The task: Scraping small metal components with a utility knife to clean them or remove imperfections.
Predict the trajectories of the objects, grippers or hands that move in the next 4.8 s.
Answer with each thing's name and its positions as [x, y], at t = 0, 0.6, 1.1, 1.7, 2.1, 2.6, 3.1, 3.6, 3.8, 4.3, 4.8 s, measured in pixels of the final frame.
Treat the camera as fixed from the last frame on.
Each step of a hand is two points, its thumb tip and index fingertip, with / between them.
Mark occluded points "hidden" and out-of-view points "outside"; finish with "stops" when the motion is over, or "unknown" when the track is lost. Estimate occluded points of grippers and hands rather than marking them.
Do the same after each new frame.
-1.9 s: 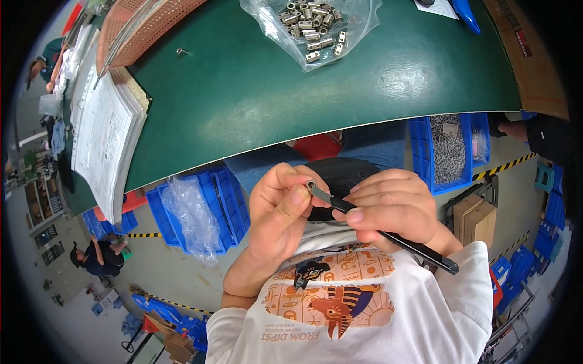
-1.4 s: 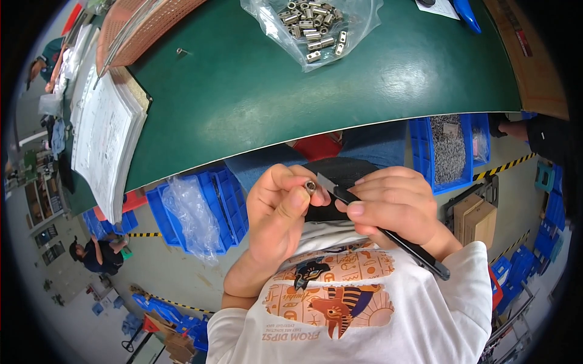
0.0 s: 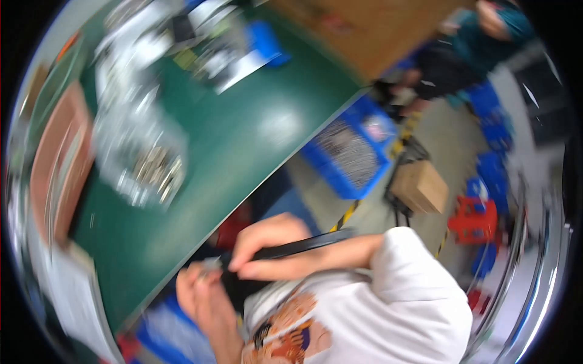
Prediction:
black utility knife: [278, 251] [249, 196] [262, 212] [246, 212] [237, 212] [227, 220] [218, 233] [208, 243] [205, 245] [231, 222] [230, 220]
small metal sleeve: [201, 274] [190, 267] [223, 271] [235, 276] [237, 278] [244, 283] [250, 292] [261, 299] [262, 300] [249, 288] [249, 285]
left hand: [198, 282]/[198, 273] [186, 272]/[184, 259] [227, 283]/[211, 266] [236, 283]/[226, 269] [235, 285]/[229, 272] [240, 290]/[237, 279] [245, 300]/[245, 289] [251, 305]/[262, 297] [252, 306]/[265, 296] [239, 296]/[248, 284] [241, 294]/[244, 280]
right hand: [242, 273]/[238, 264] [216, 233]/[212, 229] [239, 236]/[238, 225] [229, 245]/[230, 233] [224, 252]/[225, 236] [222, 258]/[225, 246] [222, 272]/[219, 258] [227, 289]/[221, 277] [226, 290]/[222, 279] [226, 261]/[228, 249] [225, 257]/[226, 245]

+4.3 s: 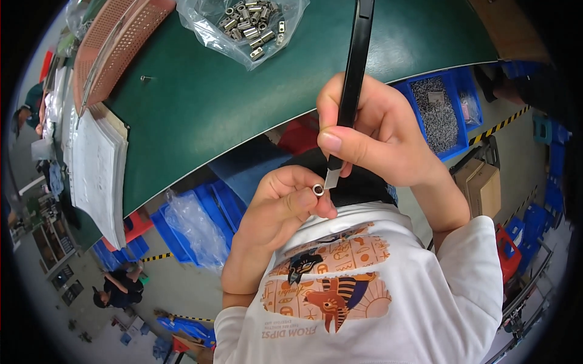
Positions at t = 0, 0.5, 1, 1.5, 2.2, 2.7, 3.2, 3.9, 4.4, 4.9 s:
black utility knife: [351, 93] [344, 94] [322, 112] [329, 103] [335, 97] [332, 100] [329, 102] [318, 108] [329, 109] [330, 103]
small metal sleeve: [318, 190] [319, 186] [323, 204] [321, 204] [311, 185] [310, 183] [311, 188] [317, 203] [316, 206] [313, 194]
left hand: [303, 195]/[318, 185] [306, 193]/[315, 178] [312, 204]/[326, 199] [301, 207]/[328, 199] [299, 196]/[302, 176] [302, 193]/[299, 180] [300, 195]/[303, 186] [304, 208]/[311, 196] [300, 204]/[315, 192] [295, 191]/[311, 184]
right hand: [323, 139]/[327, 126] [316, 136]/[323, 123] [303, 153]/[309, 141] [311, 140]/[312, 127] [304, 140]/[311, 126] unknown

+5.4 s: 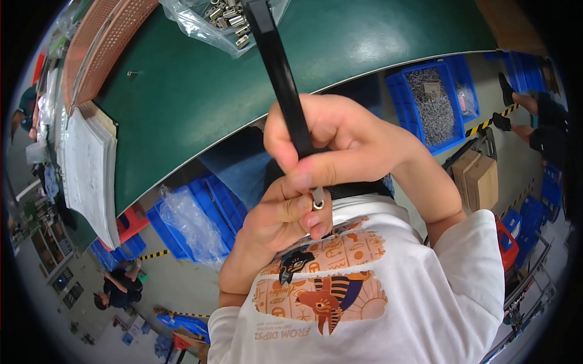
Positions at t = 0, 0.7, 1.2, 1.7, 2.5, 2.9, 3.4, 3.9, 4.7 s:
black utility knife: [290, 106] [324, 71] [320, 78] [303, 95] [343, 97] [379, 150] [379, 220] [380, 216] [367, 227]
small metal sleeve: [318, 205] [291, 173] [288, 172] [300, 186] [296, 193] [293, 191] [294, 190] stops
left hand: [301, 199]/[313, 204] [279, 182]/[288, 162] [278, 180]/[289, 169] [292, 191]/[304, 183] [282, 199]/[310, 200] [278, 198]/[302, 193] [283, 198]/[304, 189] [282, 198]/[302, 185] [284, 195]/[302, 184]
right hand: [297, 186]/[293, 165] [286, 119]/[297, 103] [283, 116]/[298, 104] [278, 131]/[291, 120] [318, 150]/[323, 116] [330, 186]/[356, 155] [323, 223]/[337, 200] [321, 222]/[335, 198] [315, 219]/[333, 203]

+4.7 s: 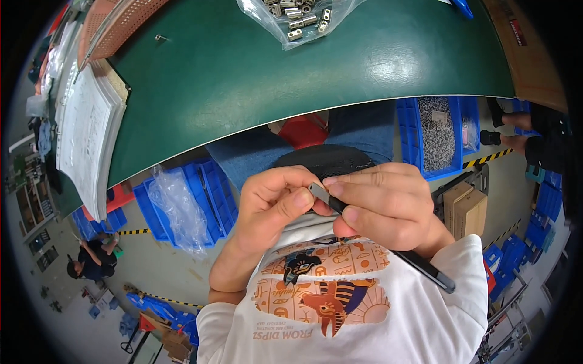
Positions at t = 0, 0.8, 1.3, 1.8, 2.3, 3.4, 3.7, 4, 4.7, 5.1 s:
black utility knife: [383, 238] [378, 239] [384, 239] [388, 237] [383, 183] [339, 141] [337, 140] [333, 147] [371, 138] [374, 155]
small metal sleeve: [312, 187] [310, 188] [313, 188] [317, 189] [308, 171] [301, 120] [298, 110] [294, 115] [287, 119] [294, 120]
left hand: [304, 195]/[321, 188] [304, 197]/[320, 186] [306, 197]/[321, 187] [310, 198]/[324, 188] [305, 175]/[311, 165] [256, 178]/[249, 174] [288, 123]/[287, 110] [288, 128]/[289, 115] [276, 129]/[286, 105] [284, 129]/[291, 113]
right hand: [332, 224]/[355, 211] [329, 224]/[352, 212] [335, 227]/[358, 213] [338, 225]/[361, 213] [337, 166]/[334, 140] [304, 127]/[315, 113] [299, 118]/[310, 107] [300, 123]/[307, 110] [383, 186]/[362, 106] [354, 149]/[357, 129]

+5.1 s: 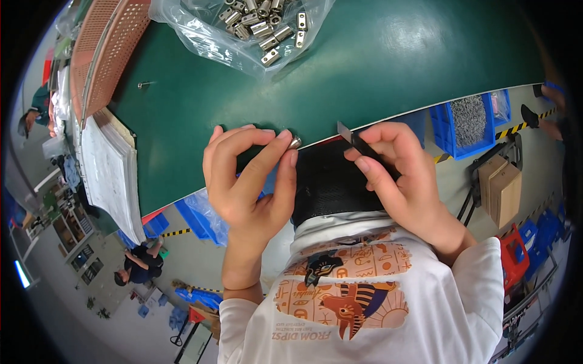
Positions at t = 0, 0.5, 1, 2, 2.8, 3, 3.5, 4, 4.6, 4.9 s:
black utility knife: [387, 167] [368, 176] [370, 169] [365, 171] [361, 176] [360, 178] [363, 168] stops
left hand: [286, 152]/[289, 138] [285, 147]/[284, 140] [285, 148]/[290, 139] [281, 150]/[286, 144] [282, 150]/[283, 153] [283, 151]/[282, 152] stops
right hand: [364, 162]/[366, 138] [337, 162]/[337, 176] [330, 161]/[339, 171] [330, 159]/[351, 158] [329, 166]/[336, 158] [320, 167]/[341, 167] [324, 159]/[345, 155] stops

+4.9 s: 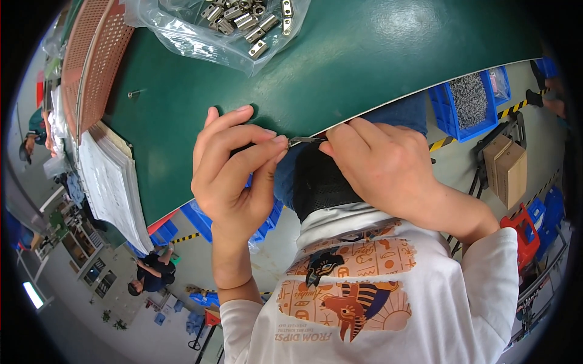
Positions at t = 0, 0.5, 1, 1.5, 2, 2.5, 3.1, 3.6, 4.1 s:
black utility knife: [366, 154] [366, 161] [363, 172] [371, 162] [384, 159] [359, 177] [354, 181] [363, 185] [381, 190]
small metal sleeve: [287, 143] [287, 144] [285, 147] [285, 143] [287, 161] [289, 184] [303, 189] [304, 191] [293, 197]
left hand: [278, 146]/[279, 145] [280, 144]/[277, 156] [280, 147]/[277, 159] [278, 143]/[278, 150] [229, 136]/[232, 131] [283, 202]/[267, 177] [302, 207]/[286, 189] [310, 207]/[284, 188] [296, 215]/[278, 199]
right hand: [327, 150]/[348, 144] [329, 155]/[345, 151] [322, 161]/[345, 166] [336, 149]/[354, 156] [353, 147]/[368, 150] [329, 188]/[319, 168] [312, 198]/[304, 183] [317, 193]/[307, 178] [347, 197]/[343, 172]

